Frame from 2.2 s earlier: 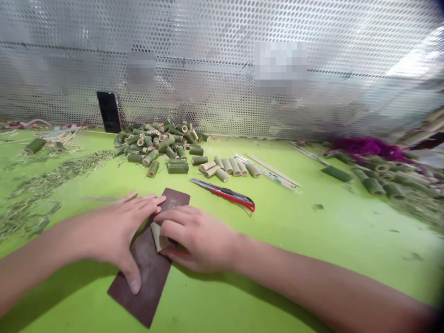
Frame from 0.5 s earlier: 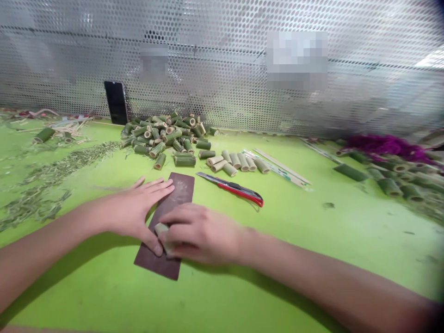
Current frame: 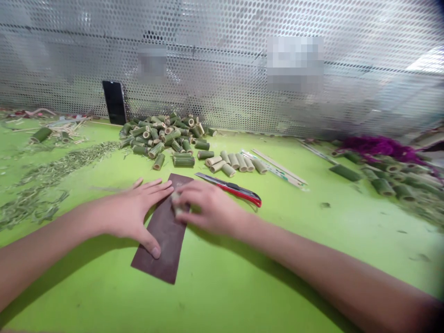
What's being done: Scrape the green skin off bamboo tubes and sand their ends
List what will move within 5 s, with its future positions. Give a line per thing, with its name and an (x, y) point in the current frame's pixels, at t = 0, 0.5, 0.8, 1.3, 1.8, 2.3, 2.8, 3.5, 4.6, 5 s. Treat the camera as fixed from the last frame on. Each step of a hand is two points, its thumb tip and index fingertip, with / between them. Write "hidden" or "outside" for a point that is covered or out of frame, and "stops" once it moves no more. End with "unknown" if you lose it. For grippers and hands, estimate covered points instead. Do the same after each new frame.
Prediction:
pale scraped bamboo tube: (178, 203) (167, 232) (169, 226) (173, 215) (174, 214) (176, 210) (182, 217) (179, 207) (175, 219) (180, 200)
right hand: (171, 225)/(171, 217) (170, 254)/(168, 241) (168, 239)/(173, 232) (170, 224)/(172, 217) (171, 222)/(173, 212) (176, 214)/(169, 208) (183, 224)/(179, 218) (176, 218)/(175, 218) (175, 217)/(172, 215) (175, 219)/(173, 223)

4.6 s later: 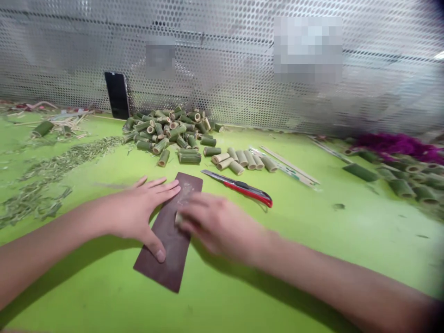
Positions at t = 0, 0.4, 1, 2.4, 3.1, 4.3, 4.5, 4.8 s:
pale scraped bamboo tube: (181, 219) (186, 200) (172, 241) (179, 210) (189, 199) (193, 193) (190, 197) (190, 196)
right hand: (181, 217)/(178, 215) (181, 219)/(179, 223) (177, 235)/(175, 235) (181, 217)/(178, 217) (192, 190)/(180, 190) (191, 184)/(194, 185) (188, 188)/(192, 188) (188, 189)/(193, 188)

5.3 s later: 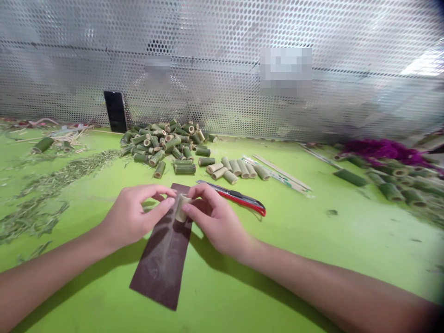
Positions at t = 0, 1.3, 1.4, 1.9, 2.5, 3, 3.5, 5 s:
left hand: (176, 202)/(180, 200) (175, 210)/(174, 213) (175, 210)/(174, 214) (163, 199)/(161, 207) (180, 213)/(180, 202) (173, 204)/(172, 215) (177, 204)/(173, 217) (170, 206)/(163, 217)
right hand: (181, 205)/(186, 203) (179, 217)/(180, 215) (179, 217)/(181, 215) (184, 196)/(190, 196) (183, 199)/(190, 199) (181, 201)/(189, 201) (179, 198)/(189, 199) (180, 205)/(187, 209)

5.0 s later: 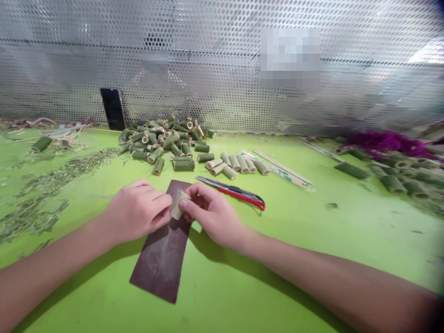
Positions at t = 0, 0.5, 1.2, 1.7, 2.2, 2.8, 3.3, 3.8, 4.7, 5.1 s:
pale scraped bamboo tube: (179, 205) (181, 204) (177, 209) (210, 164) (277, 162) (266, 164) (266, 164) (260, 164) hidden hidden
left hand: (169, 203)/(162, 213) (173, 202)/(170, 208) (161, 180)/(157, 198) (148, 182)/(150, 185) (148, 184)/(144, 195) (151, 190)/(153, 193) (153, 191)/(153, 196) (152, 192)/(154, 196) (155, 196)/(161, 200) (157, 198)/(157, 207)
right hand: (178, 201)/(186, 204) (180, 199)/(186, 204) (175, 204)/(183, 208) (209, 160)/(210, 156) (275, 150)/(275, 151) (259, 157)/(253, 157) (256, 159)/(255, 158) (249, 159)/(252, 154) (226, 164)/(224, 154) (212, 157)/(215, 148)

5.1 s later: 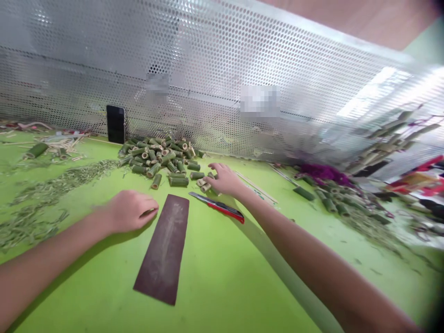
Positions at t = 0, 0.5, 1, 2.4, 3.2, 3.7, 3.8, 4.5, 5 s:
green bamboo tube: hidden hidden hidden (186, 197) (177, 219) (174, 165) hidden hidden hidden
partly scraped green bamboo tube: (156, 181) (156, 181) (156, 181) (156, 181) (156, 181) (156, 181) (158, 180) (174, 201) (180, 209)
left hand: (155, 210)/(153, 219) (156, 211)/(166, 208) (155, 211)/(165, 210) (167, 213)/(164, 214) (176, 218)/(170, 205) (159, 205)/(153, 213) (157, 203)/(152, 211) (179, 226)/(166, 201) (181, 219)/(170, 217)
right hand: (202, 176)/(205, 167) (194, 167)/(198, 164) (194, 165)/(197, 162) (183, 185)/(180, 193) (169, 202)/(173, 211) (169, 162)/(175, 159) (157, 177)/(164, 171) (177, 210)/(172, 195) (189, 197)/(179, 219)

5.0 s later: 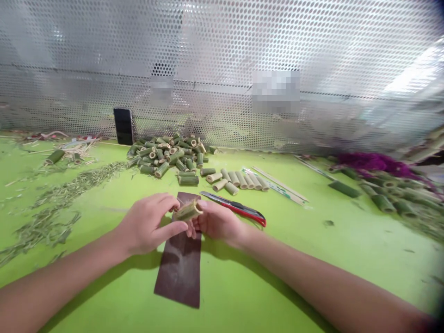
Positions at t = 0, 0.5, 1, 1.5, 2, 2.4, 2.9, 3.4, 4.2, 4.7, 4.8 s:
partly scraped green bamboo tube: (187, 212) (183, 227) (181, 222) (182, 215) (184, 211) (194, 205) (177, 219) (177, 223) (197, 205) (189, 217) (190, 218)
left hand: (189, 223)/(179, 219) (179, 202)/(172, 240) (181, 203)/(166, 232) (183, 201)/(166, 225) (174, 189)/(151, 213) (109, 166)/(101, 167) (186, 237)/(166, 222) (175, 208)/(163, 228) (141, 171)/(137, 175) (182, 214)/(175, 234) (181, 212)/(174, 234)
right hand: (197, 199)/(188, 222) (190, 224)/(175, 229) (184, 218)/(170, 212) (187, 213)/(177, 222) (184, 207)/(189, 221) (196, 198)/(189, 211) (176, 226)/(176, 212) (173, 222)/(175, 219) (203, 190)/(186, 219) (193, 198)/(183, 239) (193, 197)/(183, 238)

